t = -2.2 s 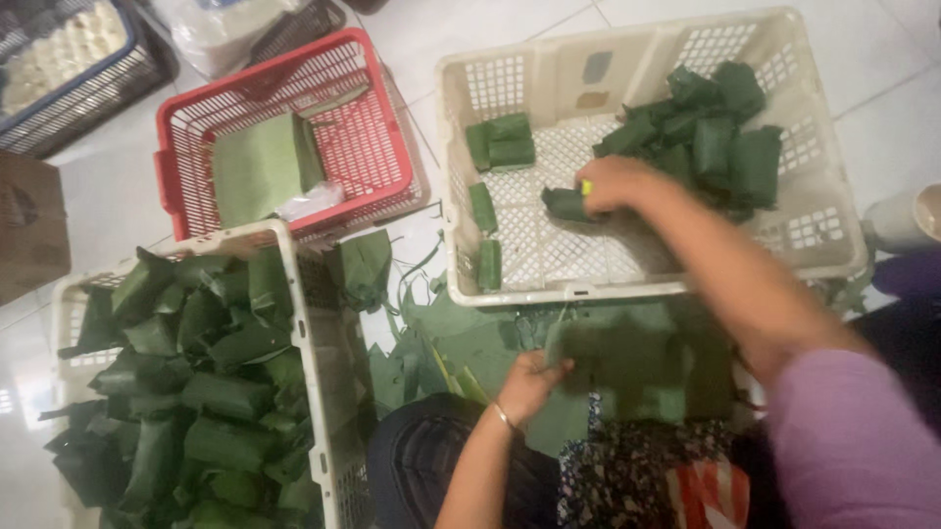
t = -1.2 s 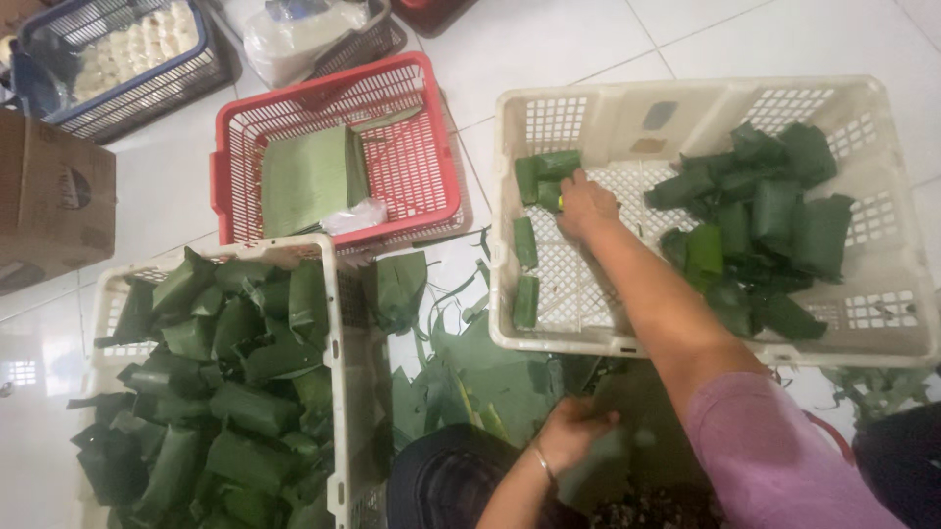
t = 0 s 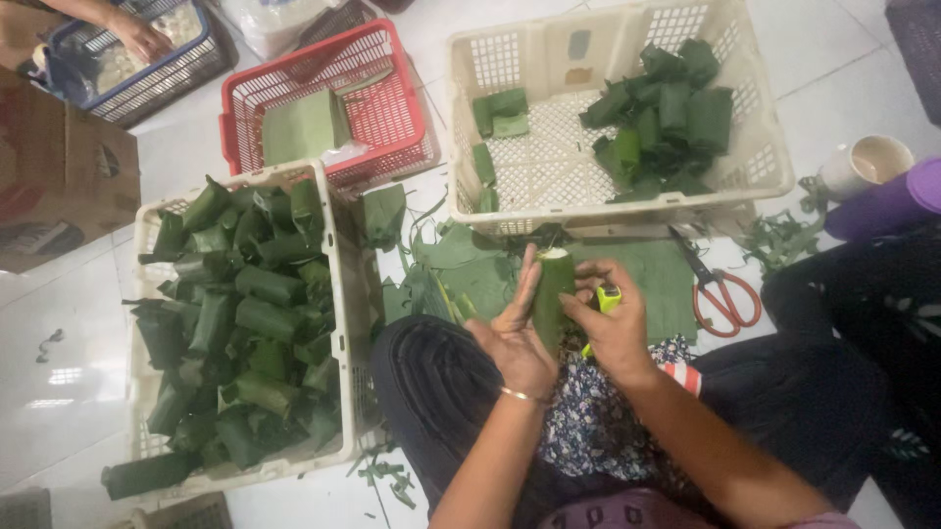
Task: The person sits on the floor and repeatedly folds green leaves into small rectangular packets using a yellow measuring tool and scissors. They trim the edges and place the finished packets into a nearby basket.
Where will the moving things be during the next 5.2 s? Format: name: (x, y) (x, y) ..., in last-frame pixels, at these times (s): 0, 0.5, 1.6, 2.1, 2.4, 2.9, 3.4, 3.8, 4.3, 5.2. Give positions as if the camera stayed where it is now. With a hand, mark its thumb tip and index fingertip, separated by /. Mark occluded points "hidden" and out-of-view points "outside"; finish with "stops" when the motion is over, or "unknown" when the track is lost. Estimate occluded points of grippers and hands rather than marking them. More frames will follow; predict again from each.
yellow stapler: (603, 309) (601, 327) (690, 299) (685, 305) (707, 299) (591, 310) (594, 319) (586, 324) (606, 322) (637, 289)
leaf-wrapped roll with white filling: (553, 291) (524, 293) (658, 266) (658, 277) (679, 275) (539, 305) (525, 292) (526, 288) (558, 300) (570, 327)
large banana leaf sheet: hidden hidden (611, 290) (611, 290) (599, 286) (557, 276) (545, 280) (541, 274) (558, 300) (570, 328)
small banana leaf piece: (548, 306) (539, 287) hidden hidden hidden hidden hidden hidden hidden hidden
left hand: (497, 317)/(531, 260) (532, 303)/(505, 270) (597, 305)/(568, 286) (577, 285)/(568, 279) (539, 283)/(535, 282) (512, 290)/(503, 256) (533, 288)/(532, 277) (537, 298)/(523, 267) (564, 305)/(539, 275) (575, 332)/(544, 280)
right hand: (560, 300)/(576, 271) (574, 314)/(570, 282) (661, 270)/(670, 261) (660, 270)/(668, 265) (678, 270)/(693, 254) (548, 310)/(560, 283) (556, 318)/(560, 308) (546, 328)/(553, 285) (570, 321)/(576, 283) (607, 271)/(590, 252)

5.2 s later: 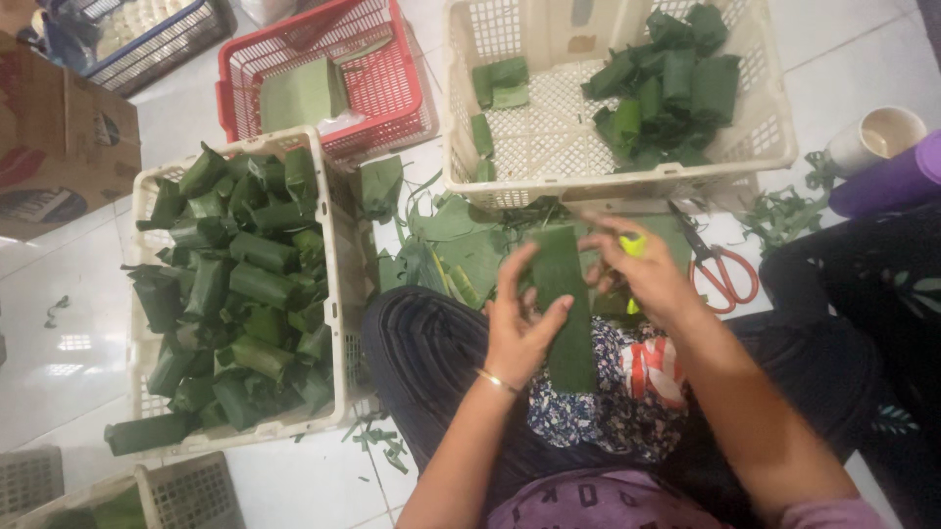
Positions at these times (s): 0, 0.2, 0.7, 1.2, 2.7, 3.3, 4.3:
yellow stapler: (632, 264) (617, 258) (639, 254) (591, 295) (643, 253) (603, 255) (590, 311)
leaf-wrapped roll with white filling: (563, 301) (570, 317) (581, 336) (571, 334) (574, 283) (571, 322) (560, 315)
large banana leaf sheet: (563, 301) (570, 317) (581, 336) (572, 335) (575, 284) (571, 322) (560, 315)
left hand: (567, 305)/(537, 253) (576, 311)/(564, 272) (583, 324)/(561, 277) (576, 308)/(550, 255) (553, 302)/(551, 279) (540, 277)/(563, 277) (549, 274)/(559, 266)
right hand: (603, 245)/(587, 227) (575, 263)/(577, 248) (604, 279)/(591, 272) (568, 282)/(564, 265) (600, 260)/(597, 239) (582, 286)/(573, 277) (580, 308)/(552, 282)

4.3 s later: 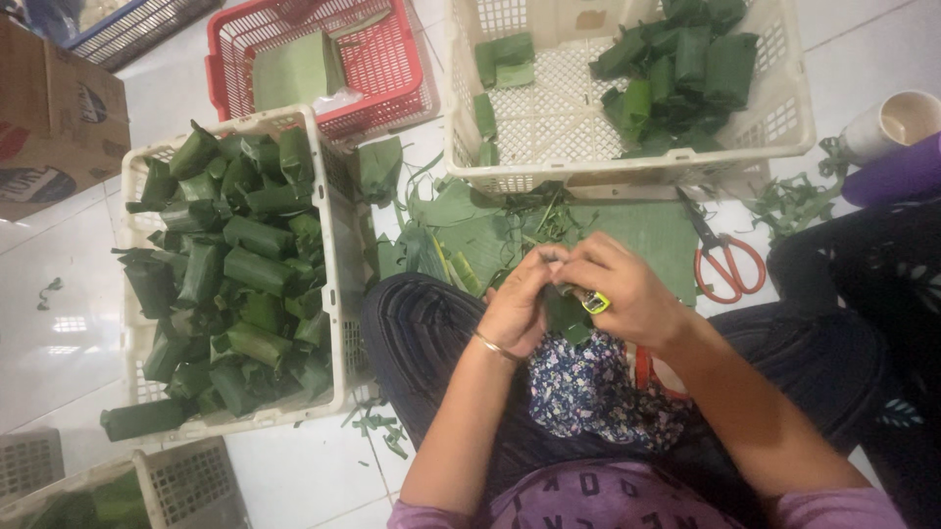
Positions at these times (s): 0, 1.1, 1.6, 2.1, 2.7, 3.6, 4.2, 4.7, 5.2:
yellow stapler: (594, 301) (610, 250) (593, 226) (636, 244) (566, 321) (522, 315) (555, 282) (549, 277) (546, 279)
leaf-wrapped roll with white filling: (566, 309) (569, 296) (569, 248) (572, 242) (572, 242) (572, 242) hidden hidden hidden
large banana leaf sheet: (566, 309) (569, 296) (569, 248) (572, 242) (572, 242) (572, 242) hidden hidden hidden
small green and white staple box: hidden hidden hidden hidden outside outside (574, 255) (541, 255) (543, 254)
left hand: (553, 263)/(562, 255) (547, 255)/(567, 254) (581, 404)/(599, 373) outside (543, 295)/(577, 269) (534, 264)/(521, 220) (556, 235)/(575, 254) (563, 237)/(564, 252) (566, 240)/(564, 256)
right hand: (584, 298)/(556, 272) (577, 255)/(571, 237) (572, 226)/(585, 208) (626, 222)/(630, 225) (582, 331)/(579, 295) outside (586, 265)/(593, 221) (575, 269)/(586, 241) (584, 267)/(588, 248)

